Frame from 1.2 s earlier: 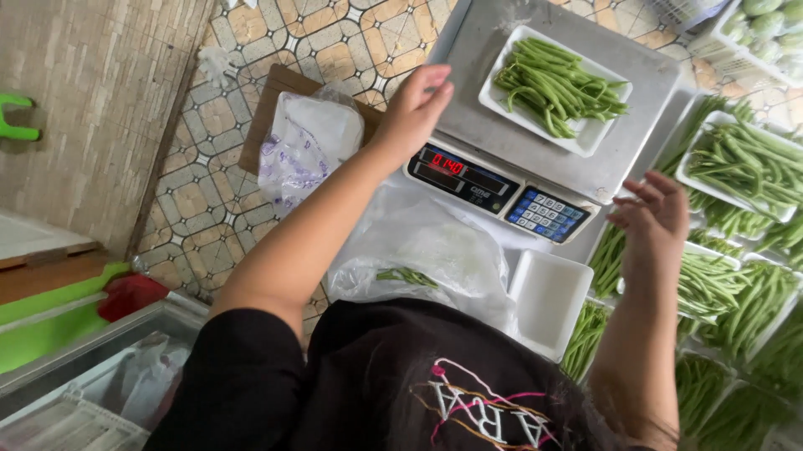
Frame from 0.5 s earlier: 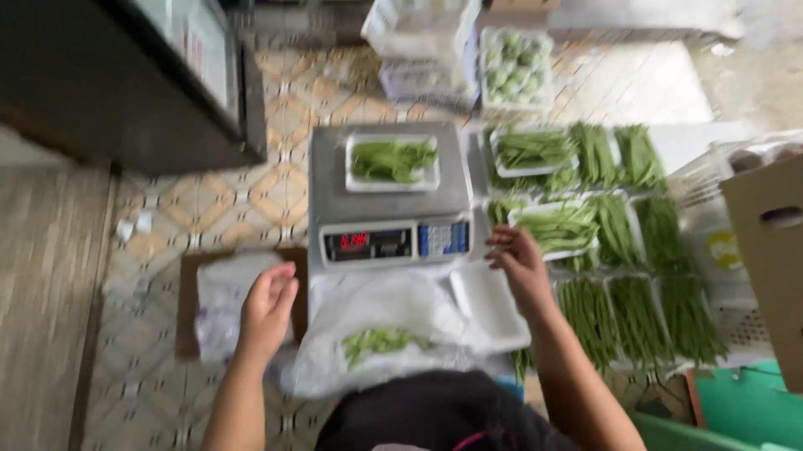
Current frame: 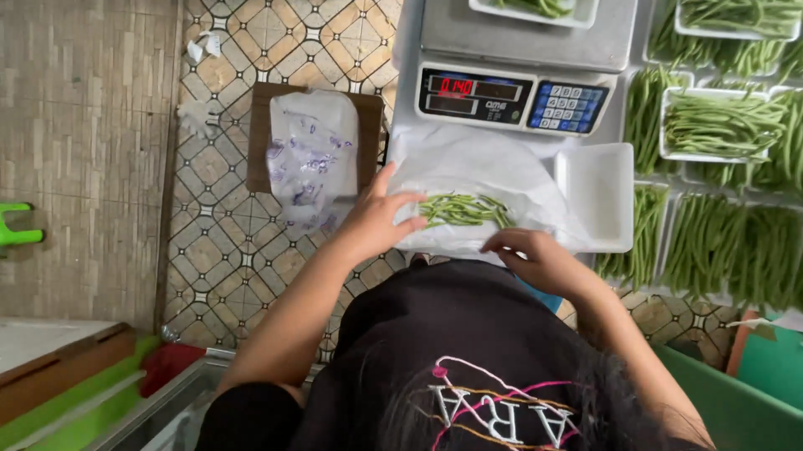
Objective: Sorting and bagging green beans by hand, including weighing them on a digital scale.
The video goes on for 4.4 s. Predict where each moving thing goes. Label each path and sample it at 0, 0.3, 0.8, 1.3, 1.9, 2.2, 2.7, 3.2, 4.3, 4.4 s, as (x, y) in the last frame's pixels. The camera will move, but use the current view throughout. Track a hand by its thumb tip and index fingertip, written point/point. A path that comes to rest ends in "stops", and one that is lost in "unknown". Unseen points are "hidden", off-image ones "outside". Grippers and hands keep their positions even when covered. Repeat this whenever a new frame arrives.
translucent white plastic bag: (474, 194) (481, 203) (488, 199) (480, 201) (479, 200) (482, 204) (480, 205) stops
left hand: (423, 222)/(422, 198) (408, 216)/(428, 178) (453, 226)/(466, 216) (434, 225)/(443, 216) (398, 228)/(406, 221) (401, 228)/(409, 221) (413, 231)/(422, 224) (406, 239)/(412, 232) (396, 212)/(399, 199) (397, 214)/(400, 201)
right hand: (505, 250)/(486, 243) (491, 280)/(473, 271) (539, 215)/(527, 189) (502, 185)/(504, 178) (501, 204)/(501, 195) (504, 208)/(506, 195) (463, 237)/(461, 228) (441, 212)/(440, 209) (501, 231)/(500, 233) (497, 234)/(498, 236)

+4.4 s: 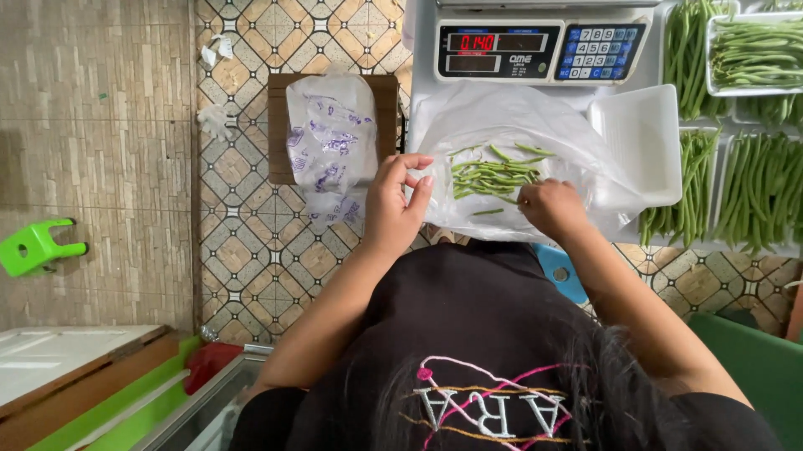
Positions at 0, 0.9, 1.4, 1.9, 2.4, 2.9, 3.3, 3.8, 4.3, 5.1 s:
small bunch of green beans: (494, 175) (494, 175) (494, 175) (494, 175) (494, 175) (502, 159) (495, 160) (493, 173) (517, 205) (496, 206)
left hand: (429, 177)/(431, 163) (514, 173)/(514, 173) (485, 173)/(491, 165) (491, 169)/(497, 143) (486, 168)/(492, 169) (476, 165)/(492, 156) (486, 171)/(492, 158) (494, 181)/(498, 150) (514, 209)/(502, 163) (499, 198)/(512, 194)
right hand: (530, 203)/(530, 206) (575, 225)/(573, 220) (549, 200)/(541, 186) (530, 173)/(526, 165) (537, 176)/(534, 166) (520, 198)/(516, 196) (529, 174)/(528, 175) (527, 176)/(528, 173) (511, 185)/(515, 176) (506, 201)/(504, 197)

